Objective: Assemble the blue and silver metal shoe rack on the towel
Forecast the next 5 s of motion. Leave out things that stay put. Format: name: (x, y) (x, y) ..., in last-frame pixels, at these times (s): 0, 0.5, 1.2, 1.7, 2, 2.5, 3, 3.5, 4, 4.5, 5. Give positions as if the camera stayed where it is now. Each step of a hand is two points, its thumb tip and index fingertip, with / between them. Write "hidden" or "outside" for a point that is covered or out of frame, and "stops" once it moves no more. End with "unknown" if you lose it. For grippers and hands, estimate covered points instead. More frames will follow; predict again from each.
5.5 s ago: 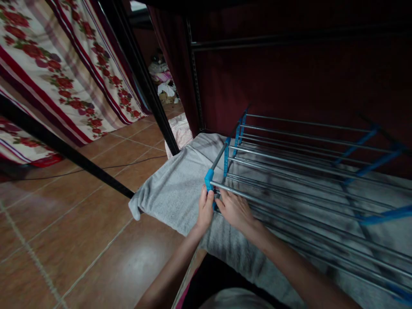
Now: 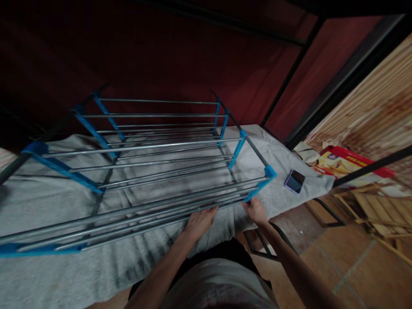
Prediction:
left hand: (209, 217)/(218, 208) (213, 224)/(223, 214) (218, 210)/(227, 199) (218, 210)/(229, 198) (219, 209)/(229, 198) (220, 210)/(228, 200) (180, 243)/(187, 229) (68, 277)/(48, 271) (84, 257)/(83, 256) (88, 256)/(91, 249) (90, 254)/(93, 248)
right hand: (245, 203)/(244, 199) (246, 204)/(245, 196) (250, 202)/(247, 196) (248, 200)/(248, 198) (247, 200)/(248, 199) (246, 199)/(247, 198) (250, 216)/(251, 209) (171, 245)/(160, 242) (137, 238)/(133, 232) (139, 240)/(138, 235) (140, 241)/(140, 237)

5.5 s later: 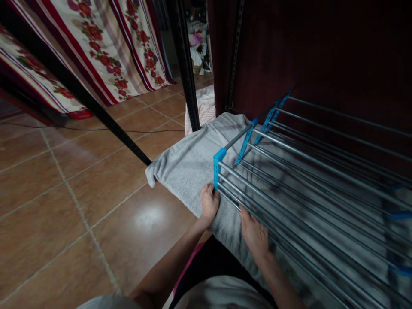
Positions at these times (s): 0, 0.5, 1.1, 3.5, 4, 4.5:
right hand: (243, 215)/(241, 207) (242, 214)/(241, 206) (240, 212)/(240, 207) (316, 292)/(304, 279) outside outside

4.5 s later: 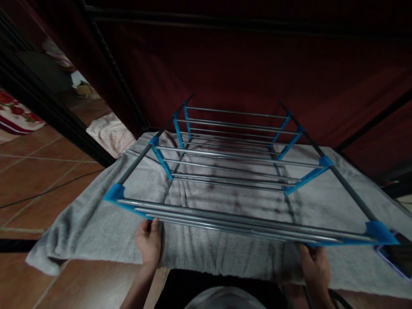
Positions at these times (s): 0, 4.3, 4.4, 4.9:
left hand: (157, 219)/(159, 219) (113, 184)/(128, 181) (106, 183)/(127, 181) (105, 193)/(115, 194)
right hand: (302, 246)/(308, 247) (381, 214)/(369, 205) (378, 213)/(364, 202) (380, 217)/(368, 203)

